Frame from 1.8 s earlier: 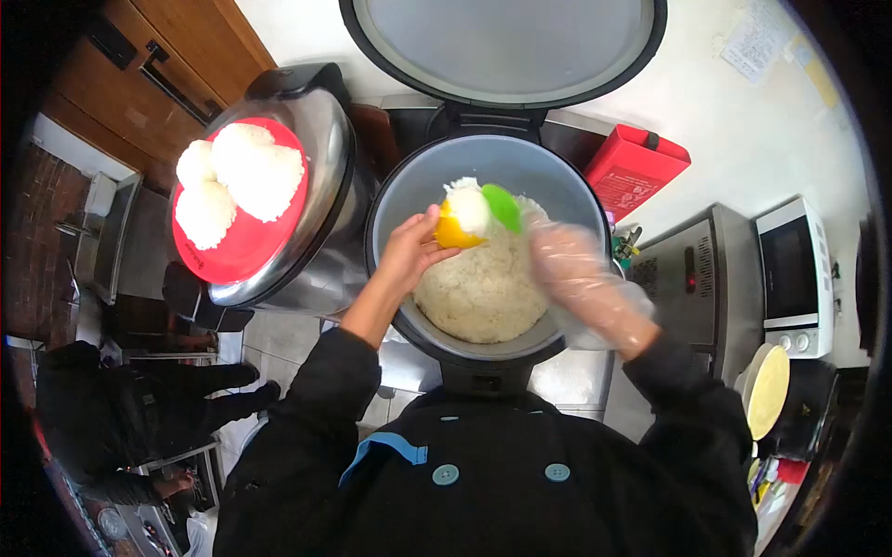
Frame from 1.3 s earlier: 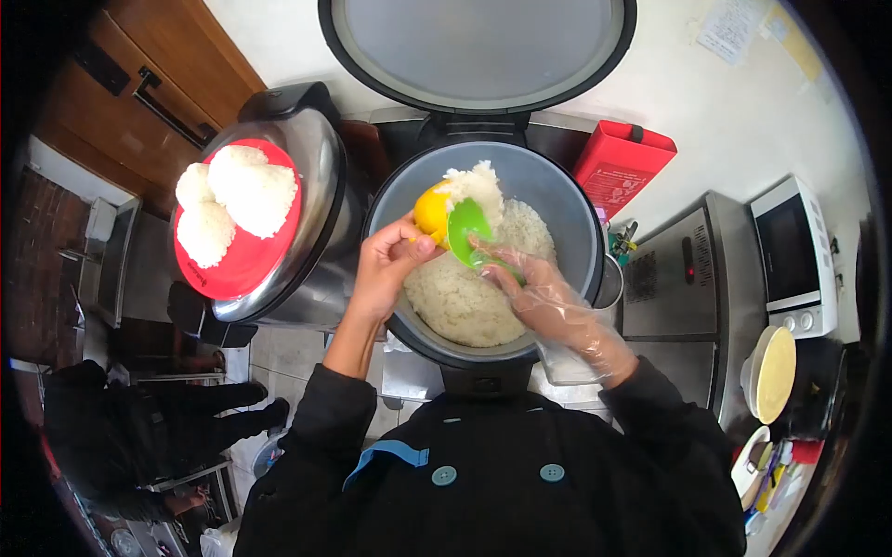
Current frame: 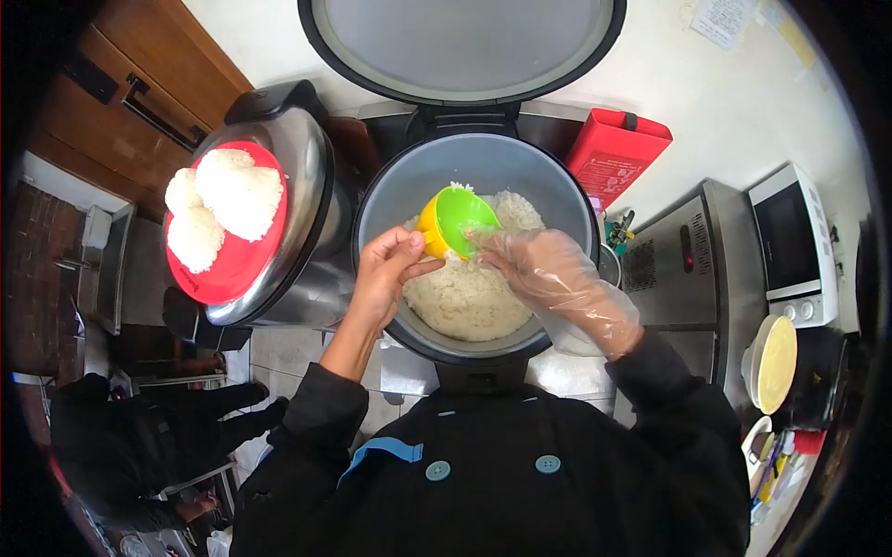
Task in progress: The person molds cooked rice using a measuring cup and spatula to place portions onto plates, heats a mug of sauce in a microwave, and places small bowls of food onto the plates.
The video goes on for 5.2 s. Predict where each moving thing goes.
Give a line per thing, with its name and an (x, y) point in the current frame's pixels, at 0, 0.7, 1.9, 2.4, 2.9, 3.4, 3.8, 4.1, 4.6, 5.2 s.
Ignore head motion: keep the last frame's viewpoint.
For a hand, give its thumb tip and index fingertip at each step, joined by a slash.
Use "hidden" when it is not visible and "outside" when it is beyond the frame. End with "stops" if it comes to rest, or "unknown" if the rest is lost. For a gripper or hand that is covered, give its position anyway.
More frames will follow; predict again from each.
yellow measuring cup: (440, 226) (403, 228) (91, 202) (495, 186) (472, 226) (464, 252) (466, 215) (443, 215) stops
green rice spatula: (470, 226) (546, 191) (552, 252) (520, 238) (488, 238) (486, 222) (483, 206) (518, 188) (501, 227) (486, 244)
left hand: (416, 236)/(422, 245) (338, 250)/(352, 262) (107, 286)/(95, 278) (508, 221)/(484, 199) (472, 238)/(464, 223) (496, 233)/(471, 229) (470, 189)/(457, 206) (396, 213)/(418, 212) (424, 234)/(425, 241) (437, 249)/(437, 255)
right hand: (487, 260)/(482, 241) (572, 206)/(553, 207) (594, 301)/(580, 268) (556, 246)/(545, 232) (499, 256)/(502, 252) (488, 284)/(488, 281) (497, 249)/(495, 242) (552, 220)/(545, 183) (535, 256)/(512, 255) (516, 275)/(504, 270)

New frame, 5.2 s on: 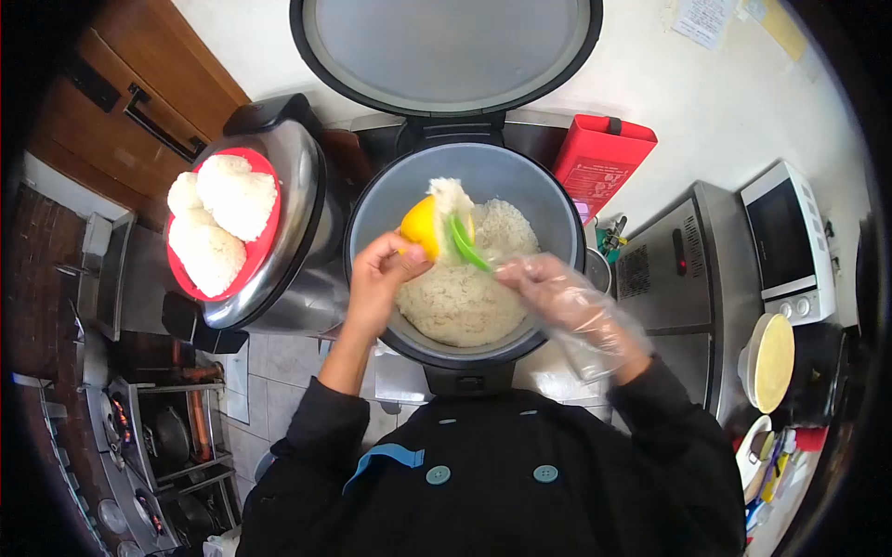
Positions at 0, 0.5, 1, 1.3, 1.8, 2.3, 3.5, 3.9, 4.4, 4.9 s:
yellow measuring cup: (429, 226) (452, 258) (458, 251) (466, 246) (461, 273) (512, 309) outside (757, 479) (484, 217) (464, 233)
green rice spatula: (468, 248) (490, 223) (497, 240) (490, 252) (505, 234) (608, 315) outside (678, 522) (620, 264) (506, 213)
left hand: (419, 253)/(421, 259) (399, 253)/(400, 268) (424, 250)/(433, 270) (440, 261)/(446, 275) (453, 279)/(450, 291) (447, 297)/(473, 312) outside (745, 490)/(741, 486) (491, 241)/(477, 220) (470, 240)/(472, 229)
right hand: (497, 277)/(487, 273) (528, 248)/(509, 240) (519, 279)/(503, 261) (513, 286)/(500, 262) (523, 273)/(514, 252) (604, 357)/(609, 327) outside (665, 536)/(673, 524) (645, 309)/(656, 265) (539, 230)/(537, 224)

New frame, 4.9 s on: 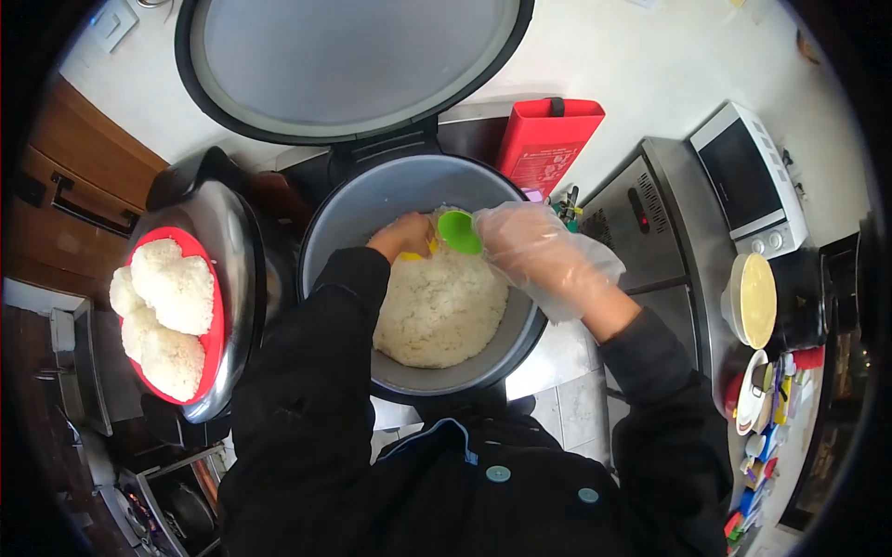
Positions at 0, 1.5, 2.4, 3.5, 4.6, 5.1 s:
yellow measuring cup: (418, 251) (396, 251) (388, 248) (382, 273) (732, 471) (712, 552)
green rice spatula: (461, 233) (467, 222) (432, 261) (414, 271) (735, 485) outside
left hand: (426, 257)/(426, 243) (357, 258)/(366, 264) (391, 298)/(383, 303) (362, 302)/(365, 311) (708, 497)/(702, 491) (706, 552)/(703, 552)
right hand: (500, 244)/(497, 236) (514, 263)/(508, 242) (448, 269)/(436, 283) (453, 302)/(459, 289) (725, 507)/(717, 496) outside

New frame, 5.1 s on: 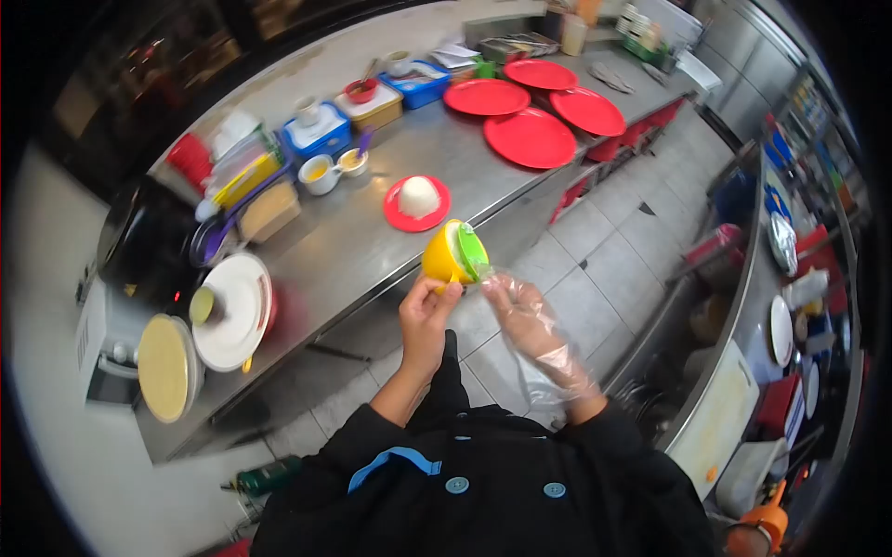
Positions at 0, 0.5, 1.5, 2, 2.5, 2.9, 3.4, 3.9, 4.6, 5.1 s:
yellow measuring cup: (449, 253) (544, 101) (212, 470) hidden hidden outside outside outside hidden outside
green rice spatula: (474, 256) (585, 213) (351, 382) outside outside outside outside outside outside outside
left hand: (445, 285)/(448, 290) (544, 115)/(535, 108) (222, 505)/(227, 498) unknown
right hand: (489, 279)/(483, 282) (584, 226)/(590, 234) (384, 391)/(375, 371) outside outside outside outside outside outside outside

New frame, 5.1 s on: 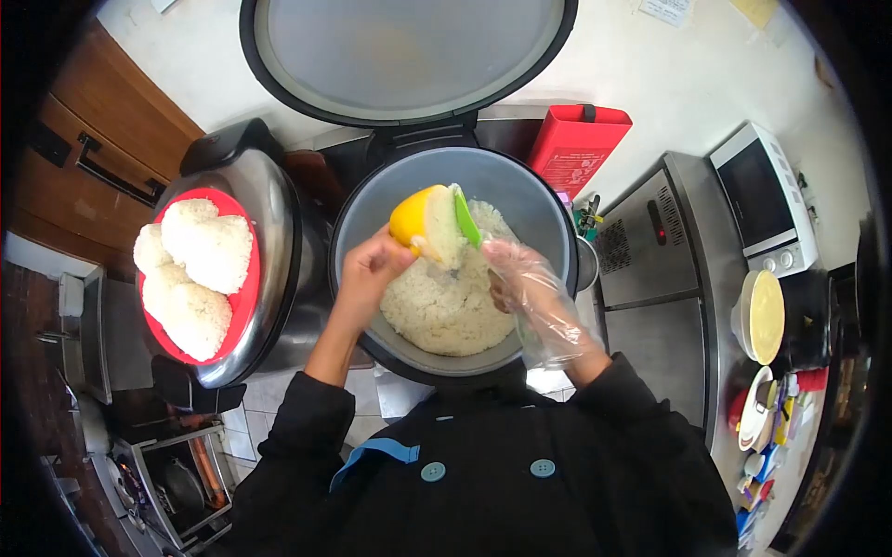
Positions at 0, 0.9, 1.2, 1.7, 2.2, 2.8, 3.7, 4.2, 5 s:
yellow measuring cup: (422, 223) (415, 251) (414, 261) (399, 243) (635, 387) (736, 540) outside (741, 545) (729, 442)
green rice spatula: (467, 220) (489, 214) (448, 258) (462, 292) (647, 423) (724, 549) outside outside (690, 449)
left hand: (415, 256)/(407, 266) (359, 267)/(371, 278) (386, 278)/(390, 285) (416, 280)/(403, 274) (595, 405)/(602, 408) (723, 547)/(723, 542) outside (748, 536)/(743, 537) (700, 477)/(693, 461)
right hand: (487, 244)/(491, 258) (502, 254)/(492, 236) (474, 289)/(463, 278) (498, 327)/(501, 315) (645, 448)/(630, 429) (716, 556)/(711, 555) outside outside (690, 468)/(701, 447)

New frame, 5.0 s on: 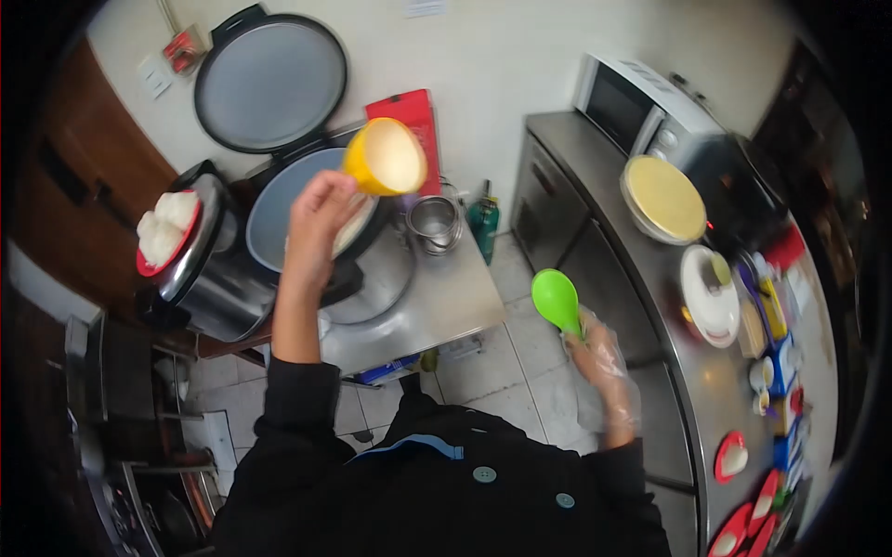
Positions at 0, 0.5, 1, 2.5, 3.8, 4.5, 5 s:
yellow measuring cup: (385, 157) (314, 223) (346, 230) (268, 176) (277, 186) (269, 173) (275, 201)
green rice spatula: (559, 305) (343, 202) hidden (286, 186) (298, 210) (282, 162) (328, 179)
left hand: (348, 181)/(356, 184) (321, 211)/(316, 208) (341, 241)/(341, 235) (267, 195)/(265, 200) (258, 192)/(269, 196) (243, 184)/(256, 189) (273, 203)/(274, 209)
right hand: (574, 331)/(578, 303) (349, 212)/(352, 212) (358, 252)/(362, 252) (287, 197)/(291, 199) (318, 215)/(321, 211) (288, 166)/(291, 167) (336, 194)/(344, 185)

